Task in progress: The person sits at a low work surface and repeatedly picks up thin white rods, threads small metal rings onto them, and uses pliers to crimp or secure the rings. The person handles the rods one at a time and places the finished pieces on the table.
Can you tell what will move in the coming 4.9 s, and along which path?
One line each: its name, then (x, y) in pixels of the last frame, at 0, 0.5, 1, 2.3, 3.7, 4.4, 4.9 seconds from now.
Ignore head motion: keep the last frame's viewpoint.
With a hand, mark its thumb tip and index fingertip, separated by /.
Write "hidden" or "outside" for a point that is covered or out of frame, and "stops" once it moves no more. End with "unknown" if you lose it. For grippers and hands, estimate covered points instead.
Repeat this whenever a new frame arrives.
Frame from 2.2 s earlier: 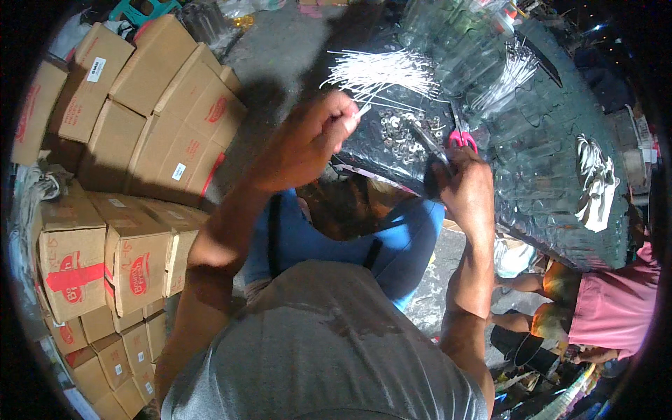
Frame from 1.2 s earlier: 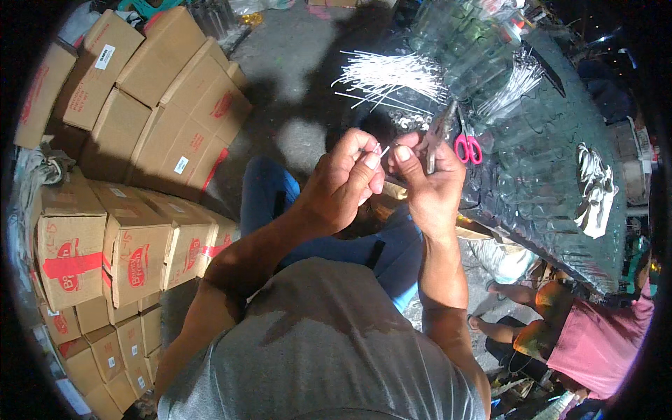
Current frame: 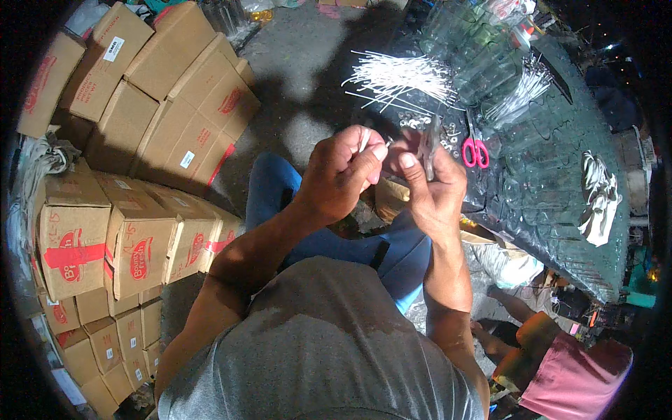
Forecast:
metal pliers: (430, 143) (406, 154) (404, 156) (455, 152) (435, 154) (415, 158) (408, 171)
thin white rod: hidden hidden hidden hidden (391, 164) (383, 159) (370, 145)
left hand: (378, 148)/(380, 153) (374, 138)/(377, 140) (375, 143)/(376, 141) (372, 71)/(372, 65) (387, 168)/(390, 167) (378, 162)/(381, 163) (368, 150)/(373, 147)
right hand: (400, 153)/(405, 151) (404, 177)/(429, 183) (395, 177)/(426, 183) (456, 173)/(463, 167) (402, 167)/(403, 161) (392, 165)/(395, 155) (406, 187)/(428, 195)

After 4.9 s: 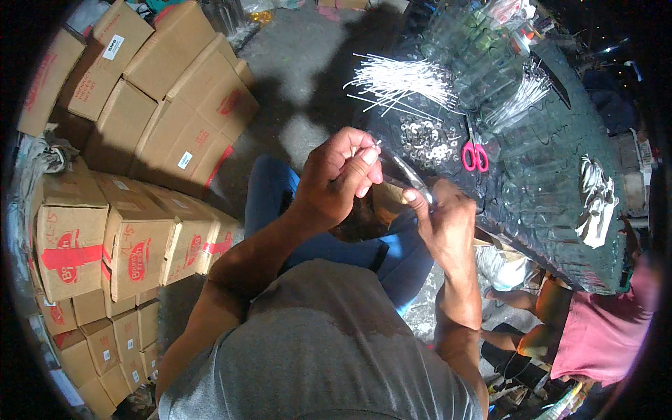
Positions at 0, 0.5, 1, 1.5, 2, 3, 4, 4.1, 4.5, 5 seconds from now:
metal pliers: (410, 174) (398, 170) (403, 174) (426, 167) (491, 149) (454, 159) (418, 160) (408, 170) (396, 172) (405, 175)
thin white rod: (373, 148) (375, 155) (379, 156) (387, 158) (377, 60) hidden hidden hidden hidden hidden
thin white rod: hidden hidden hidden hidden hidden (391, 174) (374, 157) (369, 151) (375, 158) (386, 164)
left hand: (371, 153)/(376, 150) (371, 158)/(374, 156) (377, 162)/(379, 162) (359, 166)/(363, 162) (370, 80)/(369, 71) (384, 173)/(386, 181) (368, 159)/(373, 161) (364, 155)/(370, 154) (371, 163)/(375, 163) (375, 172)/(381, 171)
right hand: (408, 191)/(429, 198) (396, 191)/(419, 196) (393, 188)/(418, 190) (413, 178)/(432, 182) (486, 178)/(491, 164) (411, 173)/(414, 169) (407, 173)/(422, 176) (405, 187)/(428, 194) (395, 195)/(416, 185) (397, 190)/(423, 195)

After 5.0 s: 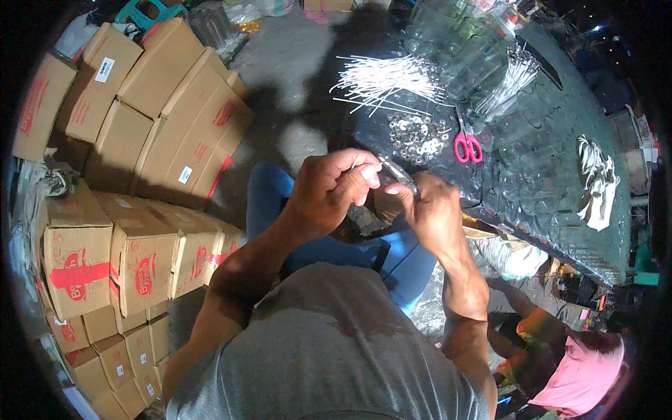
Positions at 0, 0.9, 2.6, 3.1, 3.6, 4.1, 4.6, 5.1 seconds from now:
metal pliers: (397, 173) (428, 137) (433, 171) (414, 187) (395, 191) (392, 188) (397, 192) (429, 180)
thin white rod: hidden hidden (381, 181) (340, 232) (343, 206) (365, 177) (377, 180) hidden
left hand: (365, 172)/(372, 171) (355, 127)/(361, 120) (384, 185)/(383, 182) (378, 188)/(379, 184) (364, 175)/(372, 159) (363, 182)/(370, 169) (371, 184)/(381, 172) (390, 110)/(404, 90)
right hand: (390, 188)/(417, 192) (444, 156)/(447, 146) (397, 177)/(398, 174) (390, 180)/(395, 174) (394, 210)/(420, 214) (390, 210)/(414, 205) (388, 207)/(411, 203) (426, 198)/(437, 191)

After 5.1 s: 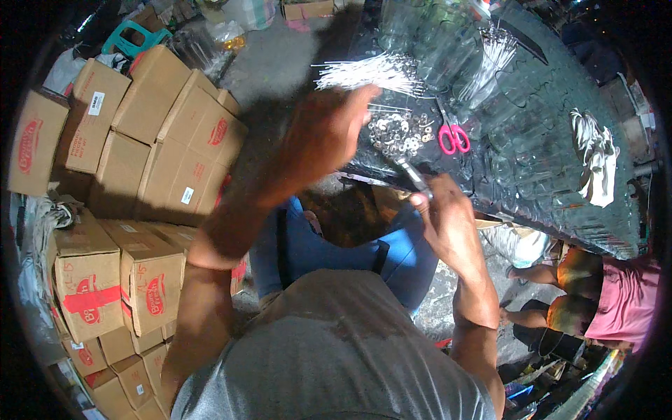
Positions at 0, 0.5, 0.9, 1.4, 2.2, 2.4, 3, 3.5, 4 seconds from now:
metal pliers: (415, 176) (437, 176) (437, 179) (472, 154) (474, 150) (474, 154) hidden hidden hidden
pink-handled scissors: (450, 132) (450, 132) (450, 132) (450, 132) (450, 132) (450, 132) (445, 121) (441, 111) (452, 133)
pile of small metal rings: (399, 134) (399, 134) (399, 134) (399, 134) (407, 147) (409, 146) (412, 138) (410, 142) (411, 152)
pile of thin white rods: (371, 75) (382, 75) (388, 75) (386, 71) (367, 73) stops
left hand: (365, 111)/(376, 89) (360, 105)/(372, 73) (367, 86)/(379, 65) (383, 98)/(395, 83) (420, 129)/(416, 126) (421, 122)/(420, 120) (420, 147)/(424, 115) (424, 165)/(428, 113) (416, 185)/(432, 129)
right hand: (413, 195)/(425, 187) (430, 191)/(439, 182) (432, 194)/(441, 186) (476, 174)/(487, 165) (464, 172)/(480, 159) (464, 172)/(481, 160) (441, 130)/(436, 120) (452, 136)/(453, 126) (473, 158)/(475, 148)

